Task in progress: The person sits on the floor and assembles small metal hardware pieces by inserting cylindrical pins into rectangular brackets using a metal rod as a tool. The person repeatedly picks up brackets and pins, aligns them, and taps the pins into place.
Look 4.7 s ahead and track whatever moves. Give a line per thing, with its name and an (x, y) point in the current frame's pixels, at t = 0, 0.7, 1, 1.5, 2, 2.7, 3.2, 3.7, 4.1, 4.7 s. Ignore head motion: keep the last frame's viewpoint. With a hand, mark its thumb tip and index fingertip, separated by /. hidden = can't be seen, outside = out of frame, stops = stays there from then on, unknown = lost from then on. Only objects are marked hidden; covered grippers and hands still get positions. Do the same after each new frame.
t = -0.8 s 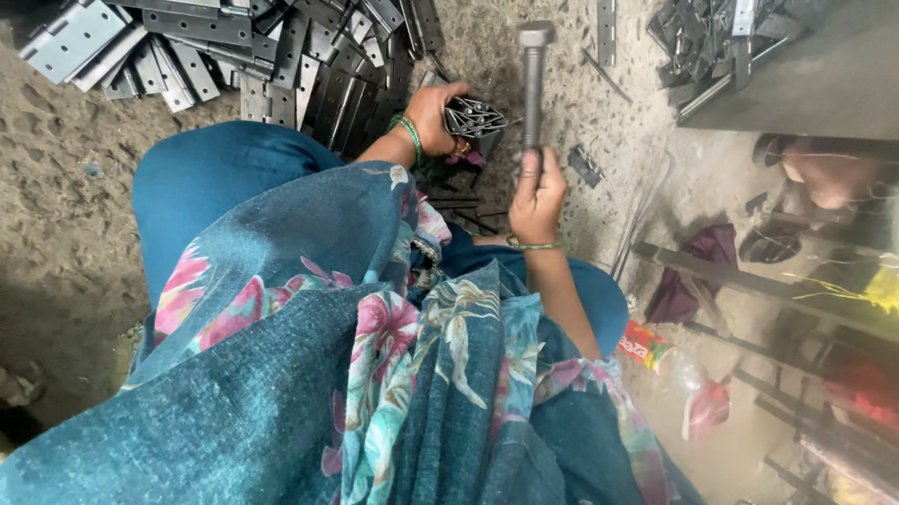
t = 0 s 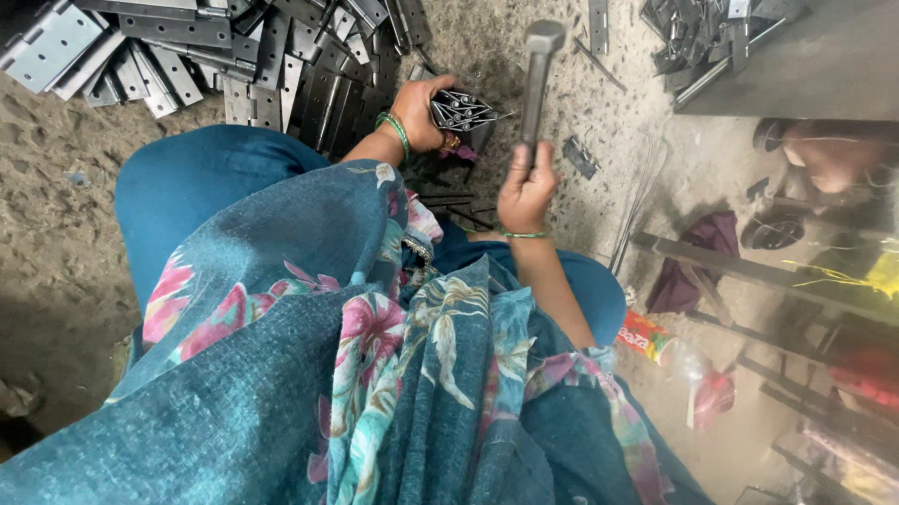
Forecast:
large steel bolt: (537, 93) (571, 93) (571, 93) (536, 71) (549, 83) (555, 85) (566, 81) (576, 89) (582, 86) (569, 72)
bunch of metal hinges with pins: (461, 111) (463, 116) (457, 80) outside hidden hidden hidden hidden hidden hidden
left hand: (466, 128)/(470, 87) (467, 141)/(470, 94) (475, 98)/(464, 45) outside outside outside outside outside outside outside
right hand: (515, 146)/(511, 154) (505, 137)/(528, 97) (495, 64)/(499, 47) (515, 64)/(524, 35) (539, 133)/(547, 119) (519, 130)/(529, 119) (547, 101)/(557, 91) (566, 97)/(574, 91) (556, 80)/(565, 73) (567, 82)/(574, 71)

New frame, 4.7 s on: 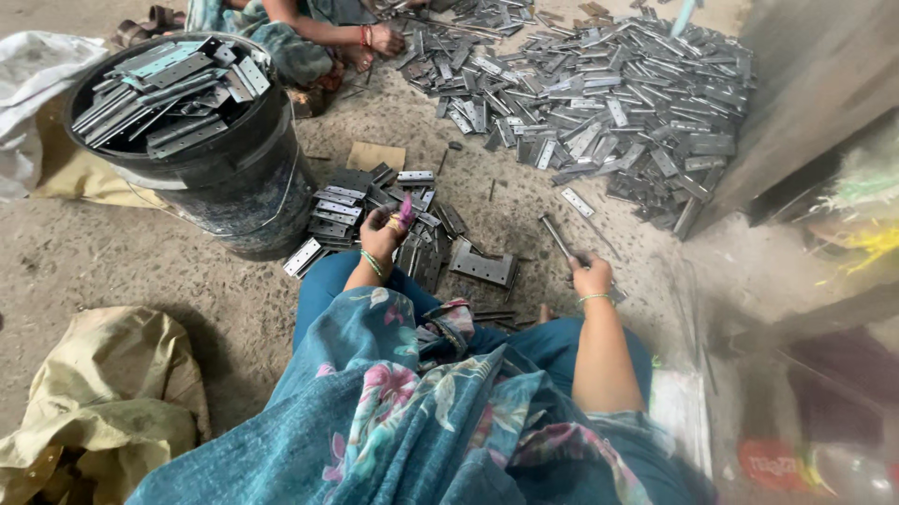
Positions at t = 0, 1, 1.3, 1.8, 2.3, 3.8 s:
large steel bolt: (560, 241) (555, 244) (555, 243) (556, 245) (556, 249) (573, 257)
left hand: (406, 213)/(400, 191) (417, 229)/(409, 216) (419, 237)/(411, 223) (413, 236)/(405, 225) (420, 249)/(413, 237) (444, 290)/(442, 274)
right hand: (565, 249)/(570, 244) (561, 256)/(569, 249) (561, 252)/(568, 246) (554, 253)/(557, 245) (550, 257)/(553, 249) (622, 343)/(624, 338)

